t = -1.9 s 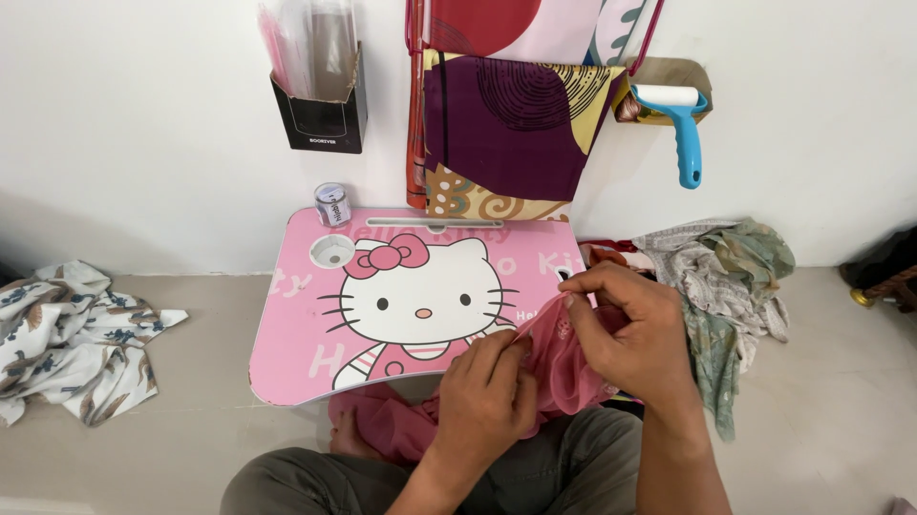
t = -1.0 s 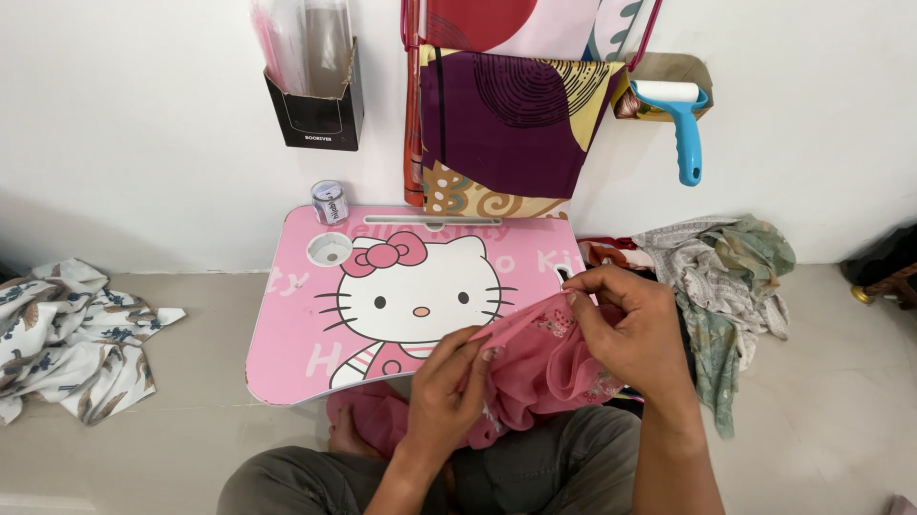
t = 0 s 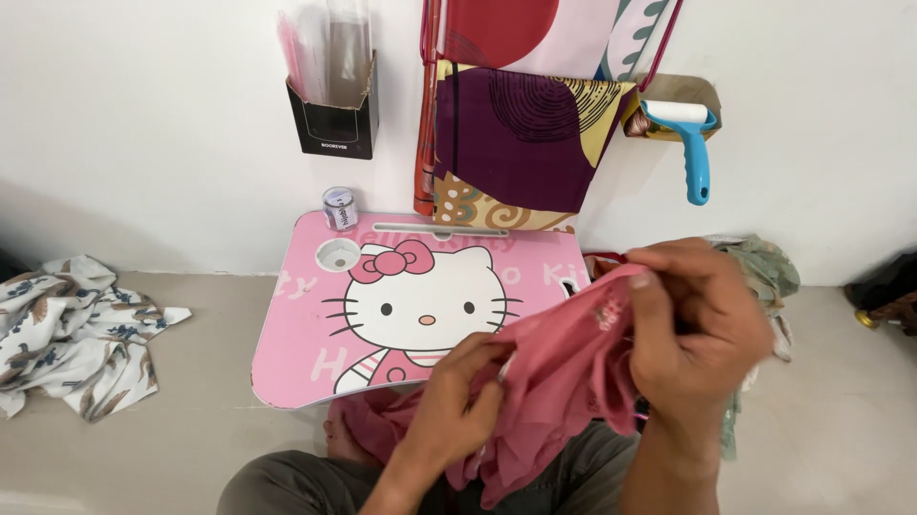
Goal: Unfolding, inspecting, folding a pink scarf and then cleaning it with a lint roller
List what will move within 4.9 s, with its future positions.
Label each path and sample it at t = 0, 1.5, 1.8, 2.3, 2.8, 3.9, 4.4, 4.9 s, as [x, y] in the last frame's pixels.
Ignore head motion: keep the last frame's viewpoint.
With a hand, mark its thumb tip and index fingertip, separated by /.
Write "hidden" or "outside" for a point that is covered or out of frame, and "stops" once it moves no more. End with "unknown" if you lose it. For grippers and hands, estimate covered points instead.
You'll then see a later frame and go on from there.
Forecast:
pink embroidered scarf: [552, 379] [543, 399] [541, 400] [556, 403] [555, 402] [535, 410] [515, 445] [548, 414]
left hand: [491, 389]/[515, 355] [464, 371]/[461, 359] [462, 375]/[463, 364] [477, 400]/[479, 392] [474, 394]/[481, 382] [474, 381]/[474, 373] [490, 394]/[500, 384] [503, 370]/[511, 348]
right hand: [641, 276]/[644, 259] [667, 292]/[666, 278] [675, 292]/[674, 282] [675, 289]/[674, 276] [670, 287]/[668, 275] [611, 344]/[584, 319] [498, 399]/[493, 382] [575, 342]/[586, 335]

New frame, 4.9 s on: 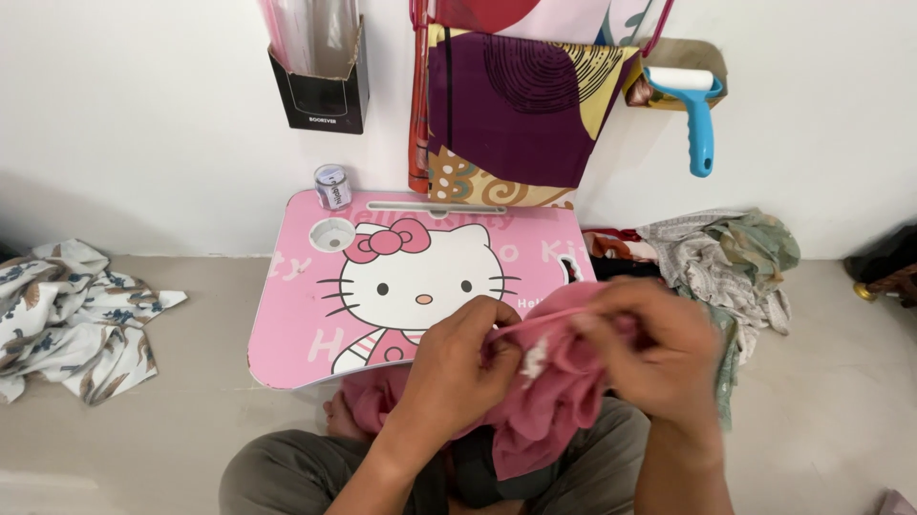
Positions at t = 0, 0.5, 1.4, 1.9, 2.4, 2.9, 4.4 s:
pink embroidered scarf: [547, 393] [564, 396] [540, 388] [535, 386] [535, 400] [542, 421] [556, 363]
left hand: [502, 349]/[511, 326] [533, 380]/[509, 321] [511, 357]/[503, 302] [491, 344]/[482, 347] [500, 345]/[487, 328] [491, 367]/[496, 368] [483, 357]/[476, 348]
right hand: [578, 321]/[589, 314] [602, 288]/[610, 286] [594, 320]/[598, 316] [572, 309]/[574, 309] [540, 337]/[541, 334] [557, 344]/[564, 345] [626, 272]/[628, 272]

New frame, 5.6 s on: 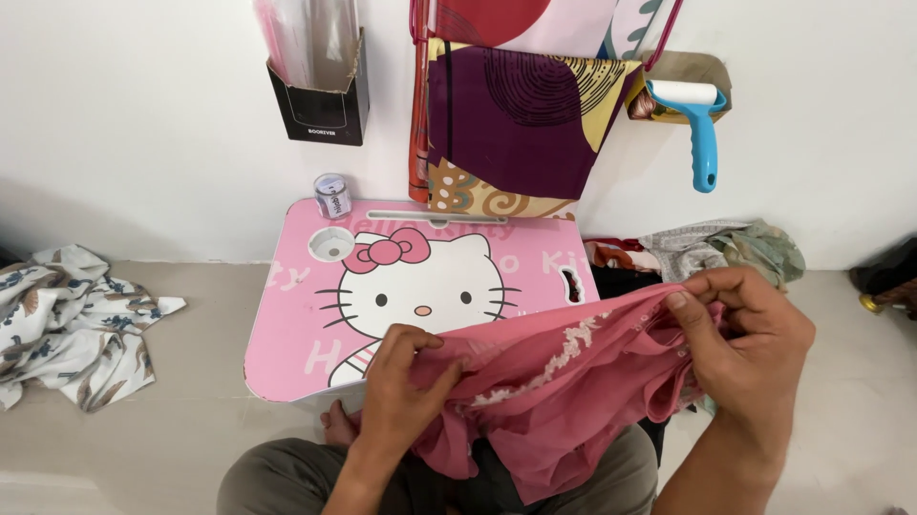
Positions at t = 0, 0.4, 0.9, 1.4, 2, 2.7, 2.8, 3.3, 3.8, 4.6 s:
pink embroidered scarf: [559, 393] [549, 388] [551, 393] [556, 399] [549, 388] [549, 383] [549, 383] [542, 390] [510, 421] [498, 429]
left hand: [460, 363]/[438, 346] [446, 374]/[443, 346] [506, 354]/[506, 329] [521, 336]/[518, 310] [508, 369]/[519, 350] [514, 381]/[508, 376] [511, 383]/[505, 376] [485, 369]/[489, 359] [479, 385]/[484, 377] [473, 380]/[478, 368]
right hand: [674, 300]/[687, 288] [634, 295]/[641, 287] [603, 295]/[608, 292] [593, 297]/[596, 294] [582, 289]/[584, 288] [587, 282]/[592, 280] [592, 282]/[596, 282] [610, 301]/[612, 302] [502, 408]/[492, 335] [488, 380]/[495, 377]

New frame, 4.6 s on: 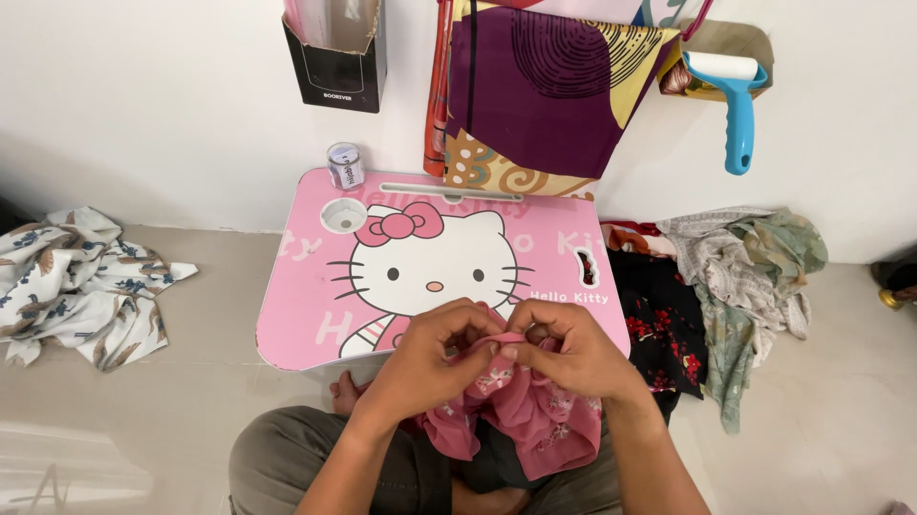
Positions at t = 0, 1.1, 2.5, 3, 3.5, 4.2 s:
pink embroidered scarf: [516, 403] [541, 382] [565, 384] [561, 383] [556, 387] [570, 391]
left hand: [493, 354]/[499, 342] [457, 327]/[458, 315] [514, 360]/[528, 342] [519, 359]/[512, 355] [493, 344]/[492, 337] [512, 377]/[508, 373]
right hand: [507, 354]/[514, 352] [624, 301]/[635, 295] [607, 313]/[611, 307] [611, 307]/[617, 304] [621, 319]/[623, 311] [648, 310]/[651, 297]

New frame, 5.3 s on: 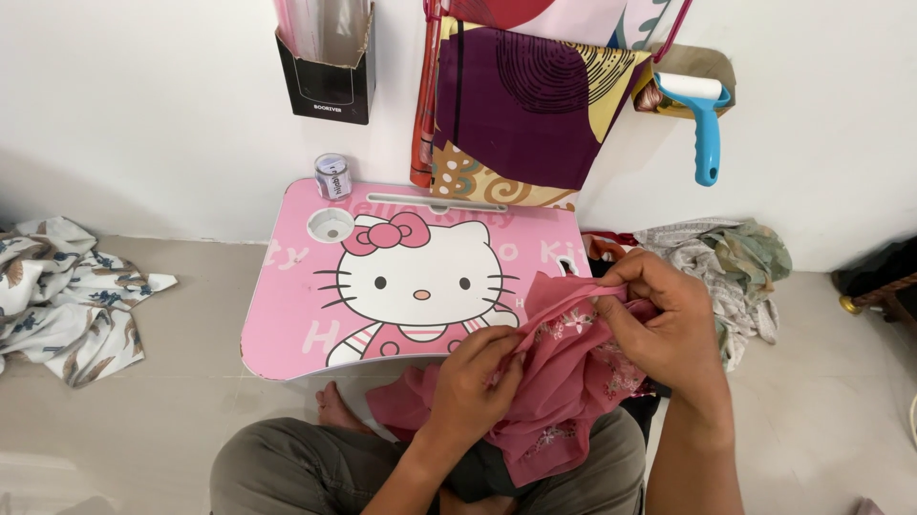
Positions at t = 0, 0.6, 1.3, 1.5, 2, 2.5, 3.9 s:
pink embroidered scarf: [552, 379] [552, 382] [558, 383] [556, 389] [529, 408] [526, 397] [522, 380]
left hand: [518, 362]/[522, 337] [501, 352]/[500, 349] [497, 353]/[496, 347] [499, 352]/[500, 346] [512, 362]/[514, 356] [485, 388]/[481, 382] [412, 358]/[412, 354]
right hand: [601, 303]/[602, 290] [631, 310]/[633, 296] [631, 321]/[637, 316] [615, 334]/[627, 334] [525, 371]/[520, 356] [553, 352]/[561, 342] [599, 312]/[609, 304]

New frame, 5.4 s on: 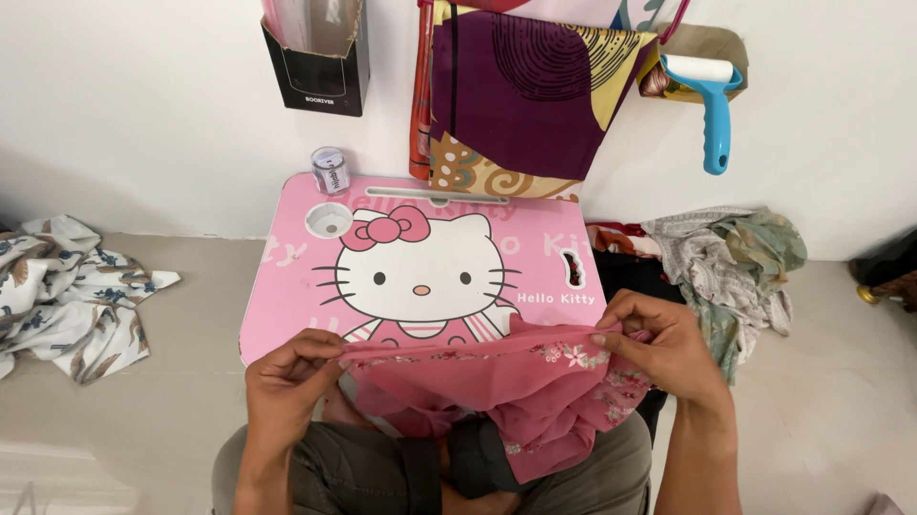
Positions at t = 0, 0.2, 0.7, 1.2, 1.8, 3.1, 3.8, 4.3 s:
pink embroidered scarf: [516, 389] [509, 385] [494, 368] [499, 366] [520, 405] [520, 409] [497, 392] [501, 432]
left hand: [342, 365]/[340, 354] [329, 368]/[321, 341] [330, 334]/[334, 321] [373, 343]/[377, 322] [508, 378]/[516, 353] [494, 376]/[501, 361] [206, 344]/[209, 323] [169, 356]/[159, 348]
right hand: [596, 340]/[604, 336] [585, 330]/[590, 322] [586, 283]/[577, 240] [566, 304]/[573, 262] [521, 372]/[517, 303] [527, 360]/[530, 333] [772, 325]/[799, 314] [820, 431]/[851, 382]

